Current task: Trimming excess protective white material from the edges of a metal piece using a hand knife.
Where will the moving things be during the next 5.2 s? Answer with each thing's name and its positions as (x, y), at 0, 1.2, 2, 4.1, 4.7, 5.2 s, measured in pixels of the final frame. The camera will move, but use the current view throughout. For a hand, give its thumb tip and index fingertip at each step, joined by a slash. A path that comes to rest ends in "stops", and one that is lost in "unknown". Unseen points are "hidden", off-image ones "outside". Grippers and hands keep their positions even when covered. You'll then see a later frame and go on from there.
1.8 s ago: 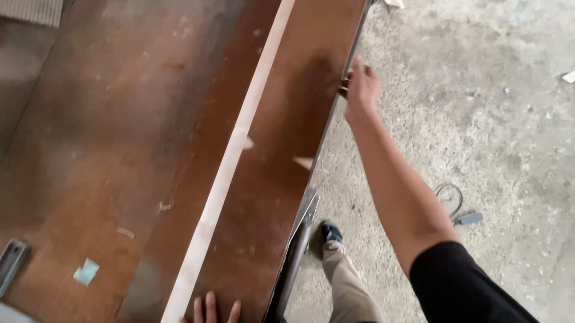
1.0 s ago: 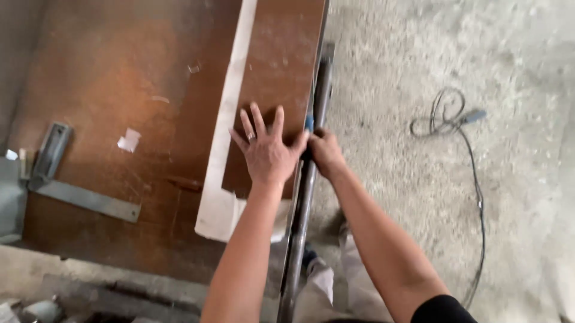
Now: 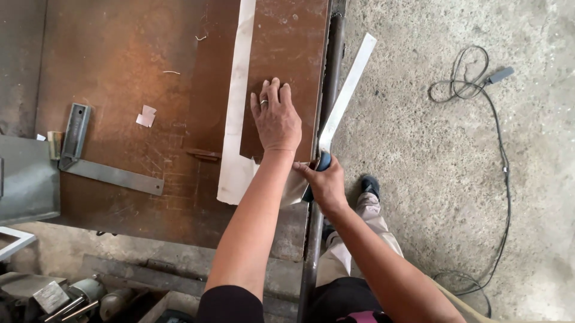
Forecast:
flat metal blade tool with blue-black handle: (334, 121) (322, 141) (322, 101) (332, 54) outside outside
long brown metal piece with white backing: (279, 67) (284, 62) (286, 26) outside outside outside
left hand: (287, 99)/(286, 87) (290, 101)/(290, 77) (289, 96)/(289, 69) outside (275, 8)/outside (276, 22)/outside
right hand: (290, 163)/(311, 165) (310, 176)/(314, 194) (321, 128)/(316, 160) (335, 63)/(330, 95) outside/(330, 29) outside

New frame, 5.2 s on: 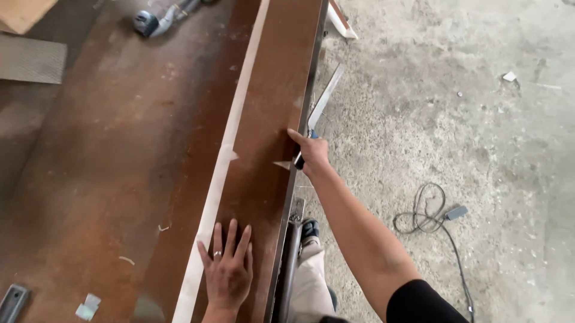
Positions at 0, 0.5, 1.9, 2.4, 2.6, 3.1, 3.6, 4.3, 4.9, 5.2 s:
flat metal blade tool with blue-black handle: (315, 115) (315, 113) (340, 93) (339, 83) (344, 88) outside outside (362, 48) (435, 40) (340, 121)
long brown metal piece with white backing: (256, 160) (258, 173) (271, 150) (269, 169) (271, 151) (289, 97) (289, 89) (286, 91) (282, 114) (282, 134)
left hand: (252, 256)/(249, 234) (253, 254)/(253, 240) (295, 97)/(297, 79) (286, 104)/(289, 88) (289, 86)/(288, 72) (311, 15)/(312, 5) (308, 16)/(311, 4) (308, 22)/(312, 7) (311, 13)/(310, 1) (315, 14)/(312, 2)
right hand: (293, 139)/(295, 147) (295, 139)/(301, 143) (337, 129)/(328, 161) (337, 96)/(331, 118) (341, 102)/(337, 125) (373, 22)/(360, 39) outside/(359, 18) (371, 33)/(364, 47) (401, 73)/(384, 86) (344, 138)/(337, 152)

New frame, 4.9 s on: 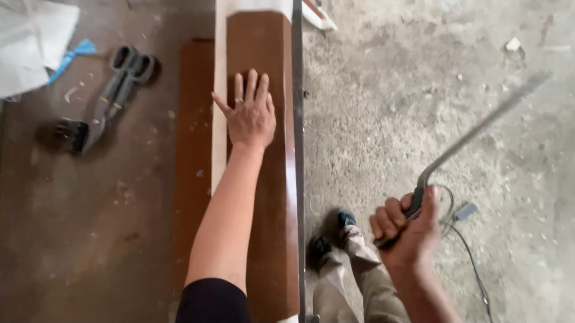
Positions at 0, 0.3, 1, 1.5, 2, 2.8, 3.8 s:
flat metal blade tool with blue-black handle: (449, 154) (340, 246) outside (464, 296) outside outside outside
long brown metal piece with white backing: (265, 233) (271, 255) (273, 307) (268, 312) (266, 303) (287, 321) outside
left hand: (271, 101)/(266, 82) (277, 102)/(269, 83) (286, 203)/(280, 179) (278, 209)/(270, 187) (270, 207)/(261, 189) outside/(299, 313) outside
right hand: (410, 197)/(391, 221) (350, 272)/(346, 298) outside (440, 310)/outside outside outside outside

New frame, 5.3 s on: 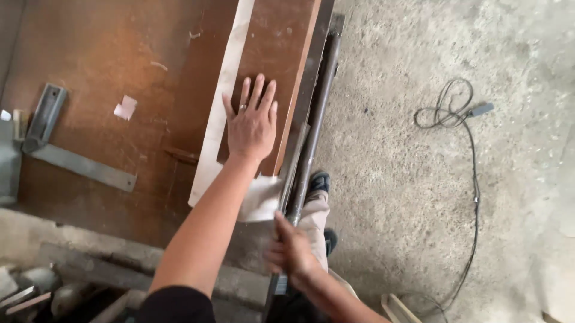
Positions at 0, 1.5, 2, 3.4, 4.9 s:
flat metal blade tool with blue-black handle: (287, 193) (389, 22) outside outside outside
long brown metal piece with white backing: (272, 58) outside outside outside outside
left hand: (277, 108)/(273, 85) (275, 19)/outside outside outside outside
right hand: (284, 213)/(288, 238) (368, 37)/(350, 59) outside/(422, 14) outside outside

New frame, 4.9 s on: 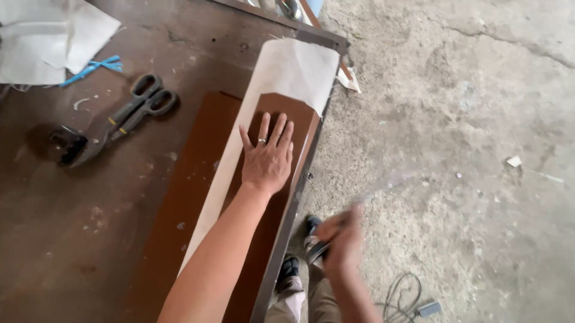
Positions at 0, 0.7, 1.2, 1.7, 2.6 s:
flat metal blade tool with blue-black handle: (364, 199) (315, 131) (413, 155) (305, 194) (334, 167)
long brown metal piece with white backing: (247, 242) (241, 220) (242, 219) (247, 221) (223, 264)
left hand: (291, 144)/(287, 120) (285, 138)/(288, 119) (284, 140)/(289, 120) (289, 141)/(291, 119) (284, 135)/(271, 124)
right hand: (364, 203)/(350, 218) (287, 141)/(294, 154) (384, 170)/(357, 182) (321, 199)/(317, 214) (340, 197)/(356, 215)

